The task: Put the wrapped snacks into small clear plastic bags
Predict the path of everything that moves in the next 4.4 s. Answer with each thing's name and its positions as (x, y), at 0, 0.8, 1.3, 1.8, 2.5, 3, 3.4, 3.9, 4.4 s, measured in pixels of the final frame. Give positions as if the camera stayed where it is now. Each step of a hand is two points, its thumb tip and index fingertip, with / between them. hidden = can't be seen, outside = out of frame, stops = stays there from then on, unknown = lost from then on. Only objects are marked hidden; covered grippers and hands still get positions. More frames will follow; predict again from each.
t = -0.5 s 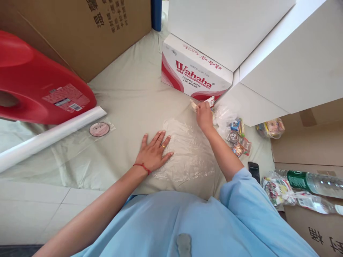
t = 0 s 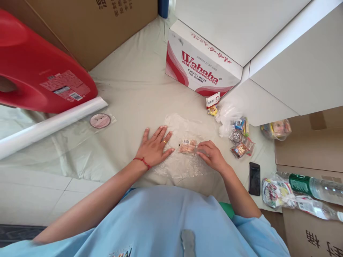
clear plastic sheet: (183, 148) (183, 148) (193, 144) (191, 138) (187, 140) (188, 144) (193, 147) (205, 148) (201, 147)
orange snack in clear wrapper: (188, 147) (190, 147) (191, 146) (191, 146) (188, 144) (188, 145) (187, 146) (197, 145) (197, 144)
left hand: (172, 148)/(171, 132) (157, 158)/(169, 146) (164, 145)/(163, 145) (172, 143)/(177, 140) (184, 151)/(190, 147) unknown
right hand: (195, 154)/(193, 150) (195, 160)/(194, 147) (210, 159)/(206, 159) (204, 132)/(203, 126) (193, 147)/(189, 146) (188, 155)/(178, 148) (186, 155)/(179, 150) (201, 159)/(193, 155) (207, 149)/(206, 150)

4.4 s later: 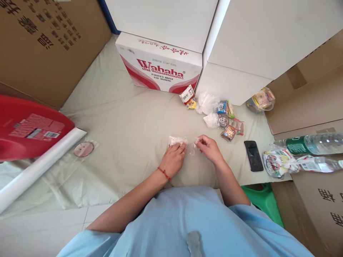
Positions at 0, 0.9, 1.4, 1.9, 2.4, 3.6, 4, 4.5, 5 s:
clear plastic sheet: (181, 143) (178, 138) (212, 134) stops
orange snack in clear wrapper: (178, 141) (179, 139) (212, 134) stops
clear plastic sheet: (211, 121) (211, 121) (211, 121) (204, 120) (160, 150) (163, 143) (168, 143) (162, 145) (172, 145)
left hand: (183, 154)/(188, 151) (157, 159)/(163, 156) (161, 158)/(167, 155) (161, 157)/(166, 154) (163, 149)/(163, 149) (172, 152)/(169, 153) (164, 150)/(162, 152) (173, 157)/(171, 159) (160, 146)/(164, 152)
right hand: (194, 142)/(195, 144) (184, 144)/(182, 140) (220, 131)/(217, 131) (210, 120)/(210, 119) (171, 146)/(170, 147) (174, 152)/(175, 153) (190, 145)/(191, 146) (196, 138)/(183, 134) (188, 145)/(190, 143)

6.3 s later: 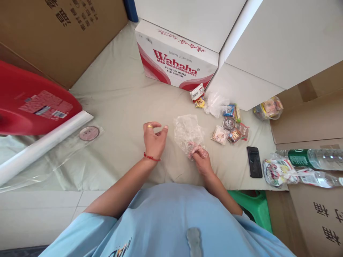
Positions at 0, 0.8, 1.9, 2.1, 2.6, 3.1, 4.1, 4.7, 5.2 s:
clear plastic sheet: (189, 133) (183, 138) (178, 142) (184, 144) (181, 143) (180, 145) (180, 145) (180, 145) (182, 137)
red and white snack packet: (197, 92) (197, 92) (197, 92) (197, 92) (197, 92) (189, 93) (182, 138) (182, 143) (182, 143)
left hand: (167, 127)/(161, 126) (156, 140)/(150, 141) (153, 150)/(159, 146) (174, 140)/(175, 130) (169, 139)/(170, 126) (169, 138)/(169, 126) (169, 138)/(169, 125) (156, 147)/(161, 136) (156, 145)/(157, 145)
right hand: (192, 154)/(191, 157) (197, 163)/(194, 156) (197, 137)/(198, 141) (203, 139)/(203, 142) (205, 124)/(204, 124) (190, 94)/(192, 92) (183, 143)/(180, 132) (193, 167)/(193, 155) (201, 157)/(197, 158)

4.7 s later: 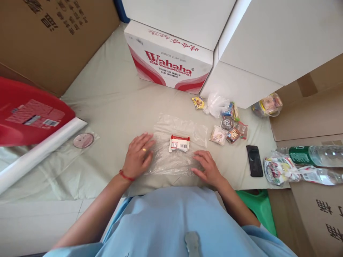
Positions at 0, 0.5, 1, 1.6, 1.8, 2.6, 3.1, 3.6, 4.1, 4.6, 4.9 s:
clear plastic sheet: (178, 146) (179, 139) (178, 136) (178, 136) (169, 143) (183, 147) (186, 146) (183, 144) (173, 145) (203, 123) (210, 124)
red and white snack packet: (180, 144) (180, 144) (180, 144) (182, 145) (176, 144) (179, 146) (182, 143) (181, 144) (173, 145) (203, 123) (210, 124)
left hand: (153, 151)/(157, 140) (152, 149)/(153, 148) (150, 151)/(154, 147) (177, 153)/(183, 146) (176, 153)/(182, 147) (170, 146)/(167, 147) (183, 155)/(188, 150) (182, 155)/(187, 151) (166, 168)/(172, 165) (161, 164)/(165, 162) (161, 163)/(165, 161)
right hand: (191, 169)/(191, 157) (199, 158)/(195, 160) (206, 140)/(205, 138) (182, 126)/(181, 125) (181, 142)/(174, 139) (183, 159)/(175, 150) (197, 154)/(192, 152) (192, 142)/(196, 144) (168, 147)/(171, 142) (209, 122)/(206, 118) (218, 120)/(216, 121)

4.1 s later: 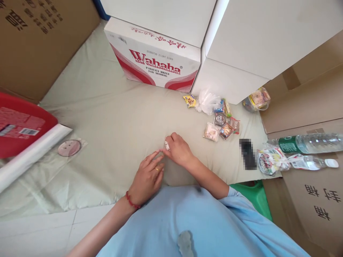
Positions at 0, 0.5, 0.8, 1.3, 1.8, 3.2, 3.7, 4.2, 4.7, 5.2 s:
clear plastic sheet: (167, 145) (196, 121) (203, 121) stops
red and white snack packet: (167, 145) (196, 121) (203, 121) stops
clear plastic sheet: hidden hidden hidden (211, 103) (174, 143) (174, 151) (168, 150) (172, 147) (182, 149) (174, 146)
left hand: (161, 169)/(168, 166) (157, 165)/(161, 163) (156, 164)/(160, 162) (156, 164)/(160, 163) (152, 150)/(151, 145) (167, 155)/(166, 153) (156, 149)/(152, 155) (164, 161)/(161, 155) (179, 161)/(181, 161) (162, 151)/(165, 160)
right hand: (162, 148)/(165, 143) (202, 119)/(199, 116) (211, 117)/(209, 118) (219, 106)/(220, 107) (185, 145)/(189, 147) (180, 151)/(177, 151) (186, 148)/(185, 147) (183, 152)/(181, 151) (181, 146)/(182, 143) (177, 156)/(180, 149)

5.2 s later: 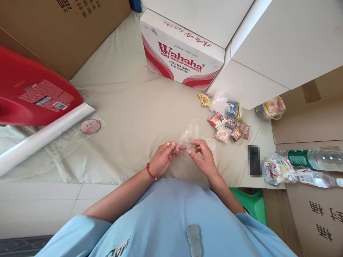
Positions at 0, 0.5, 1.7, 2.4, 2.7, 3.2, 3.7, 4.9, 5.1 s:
clear plastic sheet: (187, 140) (185, 136) (178, 137) (182, 140) (182, 138) (184, 142) (183, 145) stops
left hand: (176, 142)/(176, 152) (169, 138)/(176, 141) (154, 126)/(149, 128) (159, 138)/(157, 132) (154, 142)/(153, 130) (165, 140)/(164, 138) (159, 133)/(160, 134) (156, 135)/(160, 134) (160, 133)/(162, 130)
right hand: (189, 150)/(191, 144) (186, 151)/(182, 149) (207, 137)/(208, 140) (207, 137)/(209, 138) (205, 138)/(206, 140) (204, 141)/(205, 143) (205, 141)/(205, 143) (208, 139)/(207, 138) (202, 140)/(200, 138)

